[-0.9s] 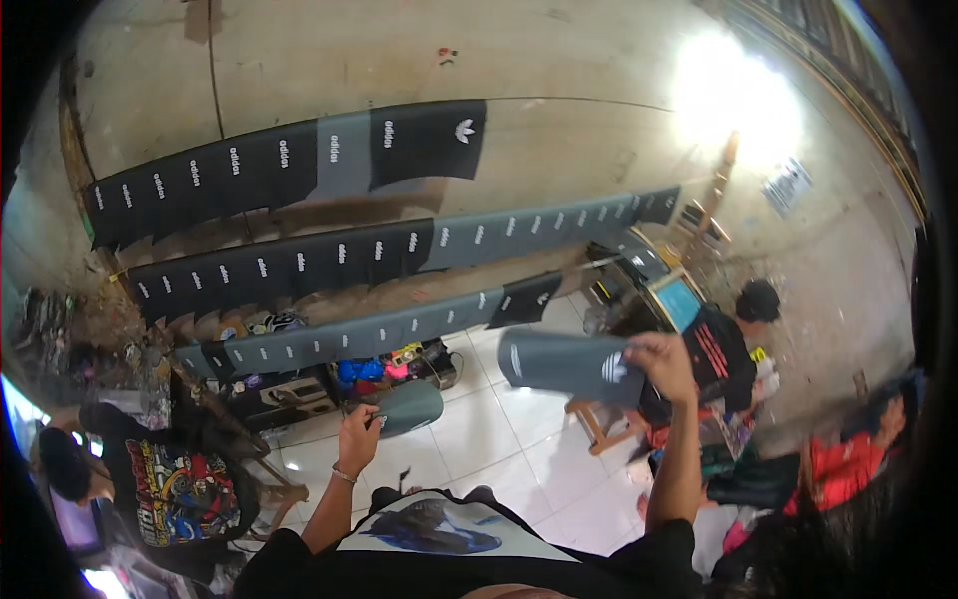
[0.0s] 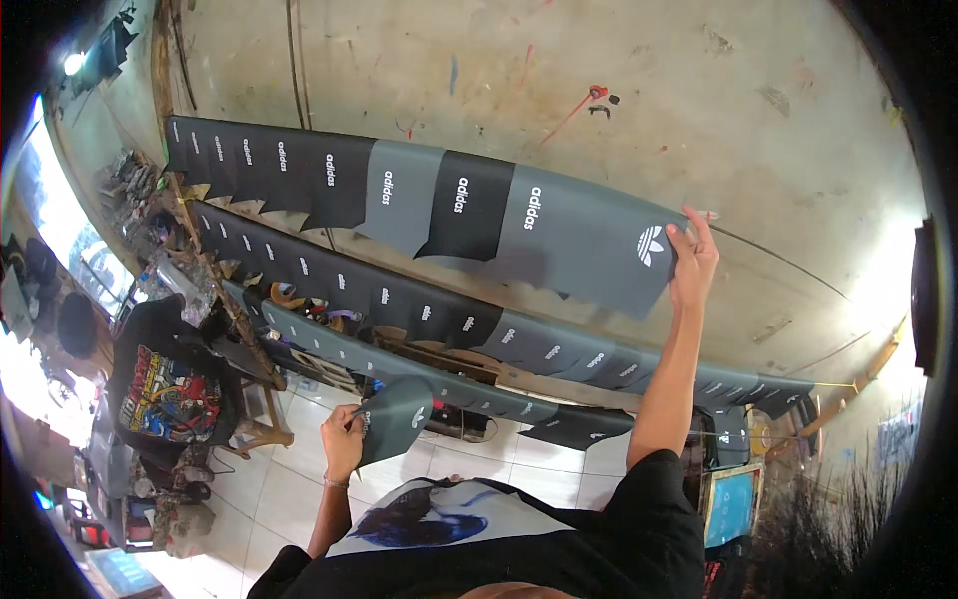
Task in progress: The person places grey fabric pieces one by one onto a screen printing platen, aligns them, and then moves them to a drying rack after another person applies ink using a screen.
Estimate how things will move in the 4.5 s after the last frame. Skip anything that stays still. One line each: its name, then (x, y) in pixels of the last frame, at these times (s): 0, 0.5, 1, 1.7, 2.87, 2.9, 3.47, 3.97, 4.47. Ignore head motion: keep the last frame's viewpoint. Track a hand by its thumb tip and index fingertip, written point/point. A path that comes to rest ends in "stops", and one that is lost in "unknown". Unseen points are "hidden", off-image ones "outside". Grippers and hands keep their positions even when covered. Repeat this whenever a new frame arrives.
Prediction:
grey printed fabric piece: (395, 418) (423, 405) (696, 221) (634, 264) hidden hidden hidden hidden hidden
left hand: (360, 417)/(359, 411) (350, 413)/(347, 400) (571, 221)/(577, 190) (574, 265)/(562, 239) unknown
right hand: (671, 230)/(683, 208) (508, 395)/(508, 394) (764, 264)/(766, 247) (717, 255)/(724, 236) (248, 523)/(248, 521) (239, 521)/(240, 519) (143, 451)/(143, 437) (132, 566)/(139, 575) (87, 525)/(91, 529)

